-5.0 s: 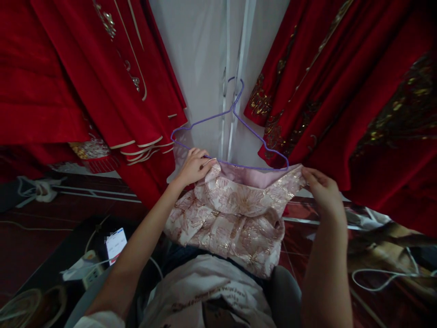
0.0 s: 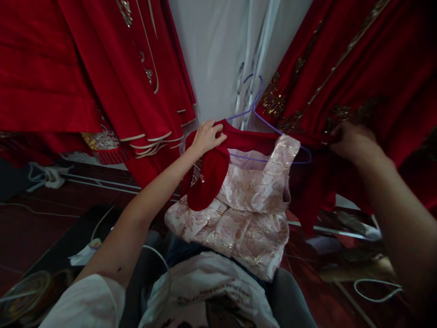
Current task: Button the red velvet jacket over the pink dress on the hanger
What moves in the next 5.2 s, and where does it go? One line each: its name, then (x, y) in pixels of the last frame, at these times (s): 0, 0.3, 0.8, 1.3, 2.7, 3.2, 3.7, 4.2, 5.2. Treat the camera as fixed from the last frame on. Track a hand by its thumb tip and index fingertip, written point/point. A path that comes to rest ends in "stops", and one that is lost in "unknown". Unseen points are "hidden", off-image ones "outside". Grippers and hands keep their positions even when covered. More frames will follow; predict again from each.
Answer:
red velvet jacket: (225, 153) (231, 150) (233, 151) (234, 147) (244, 168) (244, 171) stops
left hand: (223, 134)/(222, 135) (226, 136)/(223, 137) (225, 137)/(222, 138) (227, 139)/(224, 140) (251, 138)/(248, 144) (241, 162)/(232, 152) (225, 162)/(225, 154) (239, 159)/(239, 157) (245, 161)/(244, 160)
right hand: (328, 145)/(329, 138) (321, 155)/(322, 141) (276, 156)/(283, 142) (303, 117)/(307, 123) (244, 161)/(248, 154) (246, 162)/(252, 156) (250, 165)/(256, 158) (243, 162)/(249, 153) (250, 157)/(249, 153)

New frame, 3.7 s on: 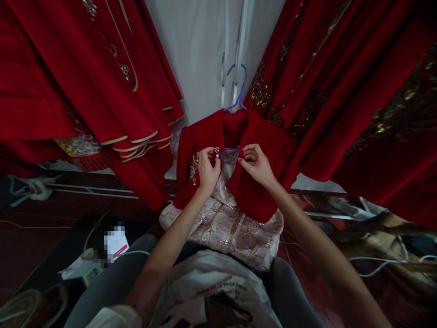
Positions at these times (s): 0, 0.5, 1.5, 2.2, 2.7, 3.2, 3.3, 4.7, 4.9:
left hand: (215, 158)/(214, 151) (228, 154)/(228, 152) (233, 156)/(232, 156) (234, 155)/(233, 156) (236, 155)/(235, 156) (229, 158)/(233, 155) (224, 168)/(227, 162) (208, 164)/(204, 158) (207, 162)/(206, 159)
right hand: (239, 160)/(245, 152) (232, 158)/(237, 148) (238, 151)/(238, 148) (237, 152)/(237, 144) (236, 152)/(234, 141) (238, 176)/(244, 151) (247, 175)/(249, 162) (214, 166)/(214, 157) (213, 165)/(212, 157)

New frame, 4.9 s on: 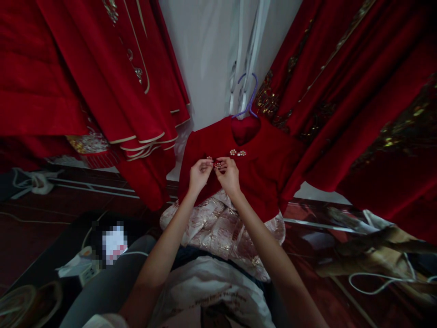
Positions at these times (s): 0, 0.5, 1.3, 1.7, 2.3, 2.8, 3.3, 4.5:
left hand: (212, 165)/(212, 162) (214, 166)/(213, 162) (208, 190)/(200, 178) (204, 195)/(206, 197) (218, 208)/(218, 207) (212, 195)/(212, 191) (211, 192)/(211, 190) (205, 191)/(207, 187)
right hand: (218, 168)/(218, 160) (218, 167)/(216, 160) (233, 179)/(229, 178) (228, 195)/(229, 189) (223, 200)/(221, 194) (217, 196)/(214, 190) (220, 193)/(216, 189) (226, 189)/(221, 188)

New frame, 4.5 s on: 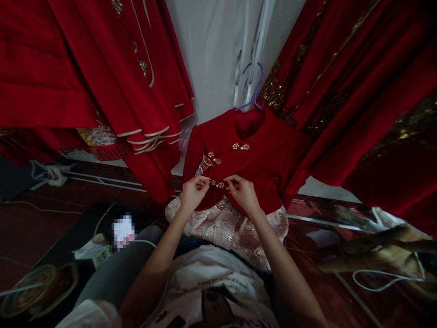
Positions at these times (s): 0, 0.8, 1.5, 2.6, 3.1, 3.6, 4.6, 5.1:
red velvet jacket: (239, 164) (239, 162) (240, 162) (241, 164) (241, 165) (244, 167) (243, 161) (249, 129)
left hand: (209, 184)/(211, 181) (219, 187)/(219, 185) (217, 180)/(217, 179) (219, 158)/(219, 159) (217, 160)/(216, 159) (236, 152)/(239, 145) (214, 141)/(211, 118) (191, 125)/(196, 122)
right hand: (229, 182)/(224, 181) (227, 187)/(225, 185) (225, 188)/(225, 187) (232, 191)/(233, 189) (234, 190)/(234, 188) (236, 199)/(237, 196) (229, 152)/(254, 137) (299, 134)/(306, 130)

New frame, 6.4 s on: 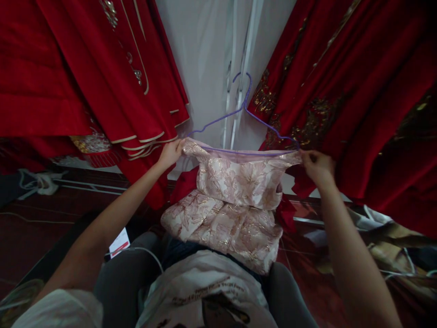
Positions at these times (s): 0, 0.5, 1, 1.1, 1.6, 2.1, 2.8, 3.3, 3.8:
pink brocade dress: (229, 202) (227, 220) (232, 214) (231, 215) (232, 210) (230, 206) stops
left hand: (185, 143)/(186, 149) (220, 163)/(219, 163) (216, 159)/(216, 160) (214, 159)/(213, 160) (224, 160)/(227, 161) (187, 136)/(191, 143) (183, 134)/(188, 138) (189, 135)/(192, 144) (198, 175)/(201, 171)
right hand: (301, 153)/(299, 155) (269, 166)/(265, 169) (297, 169)/(294, 168) (302, 167)/(298, 166) (294, 139)/(292, 142) (286, 130)/(286, 137) (283, 130)/(284, 139) (278, 133)/(279, 142) (277, 132)/(280, 143)

